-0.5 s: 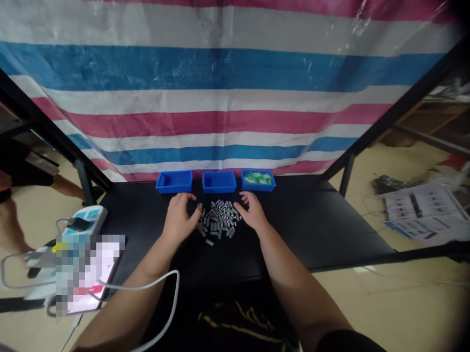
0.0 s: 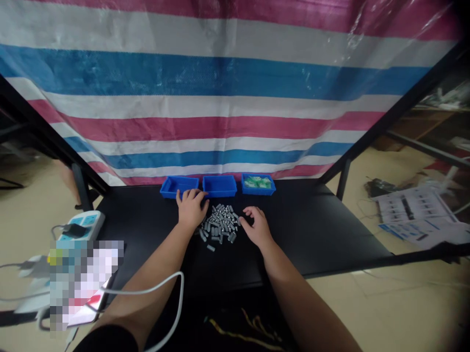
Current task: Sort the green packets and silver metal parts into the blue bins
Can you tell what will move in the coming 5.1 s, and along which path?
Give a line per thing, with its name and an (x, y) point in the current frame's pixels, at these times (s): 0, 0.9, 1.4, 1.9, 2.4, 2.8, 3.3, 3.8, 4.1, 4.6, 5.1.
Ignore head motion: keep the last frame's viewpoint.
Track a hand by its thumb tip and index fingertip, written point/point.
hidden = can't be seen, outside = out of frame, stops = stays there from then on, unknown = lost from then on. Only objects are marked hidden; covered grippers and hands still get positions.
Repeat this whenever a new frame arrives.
left hand: (207, 200)/(208, 194) (206, 203)/(211, 200) (213, 216)/(217, 215) (222, 224)/(227, 218) (229, 228)/(231, 227) (221, 218)/(222, 217) (199, 198)/(196, 199) (212, 209)/(211, 208) (215, 211)/(214, 211) (203, 208)/(204, 209) (201, 206)/(202, 207)
right hand: (242, 218)/(243, 213) (243, 221)/(239, 219) (244, 213)/(244, 213) (237, 218)/(237, 216) (231, 225)/(231, 225) (239, 216)/(238, 217) (241, 214)/(241, 215) (218, 206)/(214, 201) (215, 210)/(215, 209) (235, 192)/(236, 184) (235, 194)/(233, 193)

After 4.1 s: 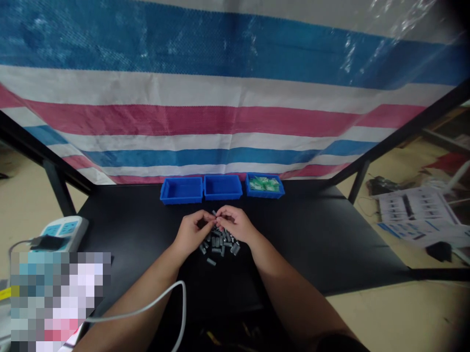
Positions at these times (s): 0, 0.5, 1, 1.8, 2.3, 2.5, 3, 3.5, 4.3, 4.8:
small silver screw: hidden hidden hidden hidden hidden hidden (216, 216) (227, 195) hidden hidden
left hand: (216, 221)/(216, 221) (203, 216)/(204, 216) (200, 214)/(202, 214) (198, 216)/(203, 215) (196, 220)/(198, 218) (201, 216)/(205, 213) (212, 223)/(219, 216) (202, 221)/(202, 218) (203, 220)/(204, 220) (211, 217)/(213, 215)
right hand: (217, 220)/(217, 219) (240, 199)/(241, 188) (240, 201)/(237, 198) (236, 220)/(235, 214) (235, 214)/(235, 211) (229, 212)/(228, 207) (217, 219)/(218, 216) (228, 200)/(229, 190) (221, 214)/(217, 214) (217, 217)/(215, 210)

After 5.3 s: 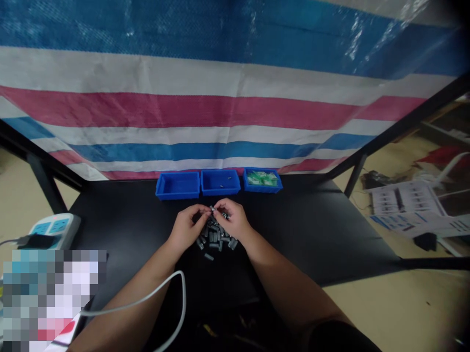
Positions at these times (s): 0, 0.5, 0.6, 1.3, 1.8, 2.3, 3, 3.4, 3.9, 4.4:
left hand: (209, 213)/(211, 212) (208, 216)/(212, 216) (206, 215)/(209, 214) (201, 218)/(204, 213) (203, 217)/(205, 213) (205, 217)/(205, 213) (205, 218)/(205, 213) (204, 218)/(205, 213) (205, 218)/(205, 211) (208, 212)/(210, 209)
right hand: (215, 212)/(215, 210) (223, 203)/(224, 205) (223, 204)/(222, 204) (207, 211)/(205, 210) (209, 212)/(206, 211) (227, 195)/(228, 179) (212, 209)/(208, 206) (211, 210)/(207, 209) (217, 208)/(213, 206) (213, 211)/(212, 212)

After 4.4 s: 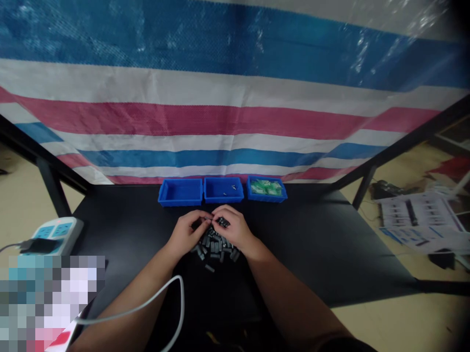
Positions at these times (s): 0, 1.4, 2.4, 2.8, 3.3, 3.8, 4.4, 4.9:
silver metal cylinder: (211, 218) (176, 194) stops
silver metal cylinder: hidden hidden (214, 224) (191, 201) (185, 188) stops
left hand: (210, 221)/(212, 218) (198, 212)/(195, 213) (213, 228)/(212, 225) (191, 203)/(187, 201) (193, 208)/(189, 200) (205, 220)/(205, 220) stops
right hand: (216, 220)/(214, 221) (235, 216)/(234, 214) (224, 221)/(224, 221) (231, 218)/(231, 218) (231, 219)/(229, 219) (234, 210)/(232, 208) (235, 208)/(232, 206) (234, 216)/(231, 213)

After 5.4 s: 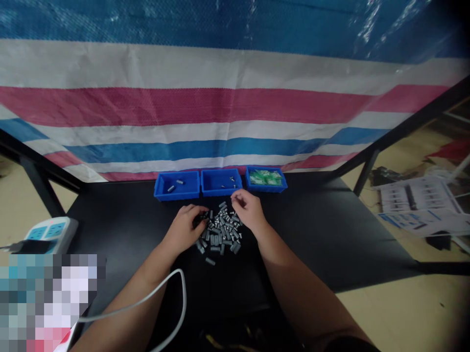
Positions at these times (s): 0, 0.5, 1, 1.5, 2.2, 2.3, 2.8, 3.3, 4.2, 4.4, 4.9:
silver metal cylinder: hidden hidden hidden hidden (183, 200) (177, 195) (174, 189) (179, 186) stops
silver metal cylinder: hidden hidden hidden hidden hidden hidden hidden hidden hidden (229, 203) (215, 213)
left hand: (205, 220)/(210, 212) (208, 224)/(216, 214) (205, 220)/(210, 215) (199, 216)/(203, 209) (184, 198)/(181, 196) (177, 195)/(173, 195) (175, 194)/(168, 185) (183, 199)/(181, 194) (198, 207)/(197, 207) (200, 208)/(199, 207) (210, 222)/(211, 211)
right hand: (233, 201)/(231, 200) (232, 199)/(229, 191) (231, 202)/(229, 201) (229, 207)/(220, 202) (229, 208)/(227, 204) (230, 209)/(226, 206) (227, 213)/(221, 211) (228, 206)/(226, 206) (232, 203)/(227, 200) (231, 205)/(228, 202) (220, 213)/(219, 212)

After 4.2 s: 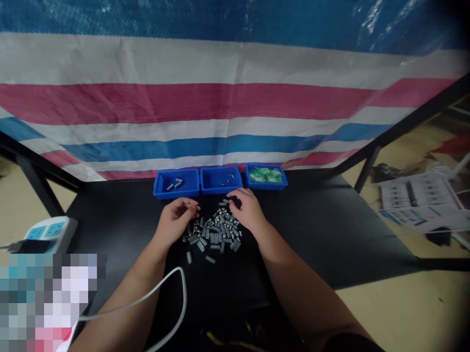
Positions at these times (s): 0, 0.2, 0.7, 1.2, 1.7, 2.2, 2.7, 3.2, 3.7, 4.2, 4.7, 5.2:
silver metal cylinder: hidden (228, 201) (215, 211) (188, 196) (181, 189) hidden hidden hidden hidden hidden hidden hidden
silver metal cylinder: (222, 204) (222, 204) (222, 204) (222, 204) (222, 204) (212, 212) (181, 192) (170, 185) (169, 187) (169, 187) (169, 187) hidden
left hand: (198, 205)/(197, 205) (199, 207)/(198, 205) (210, 220)/(210, 209) (189, 199)/(184, 198) (178, 193)/(175, 188) (208, 217)/(209, 209) (183, 195)/(179, 193) (172, 191)/(167, 188) (175, 194)/(174, 193) (195, 208)/(197, 206) (190, 200)/(183, 187) (189, 198)/(184, 198)
right hand: (232, 201)/(227, 198) (231, 203)/(228, 200) (220, 211)/(219, 210) (229, 203)/(227, 203) (227, 205)/(224, 204) (218, 213)/(213, 210) (235, 210)/(229, 207) (236, 205)/(231, 203) (235, 201)/(232, 200) (234, 193)/(233, 194) (234, 193)/(234, 179) (233, 193)/(233, 190)

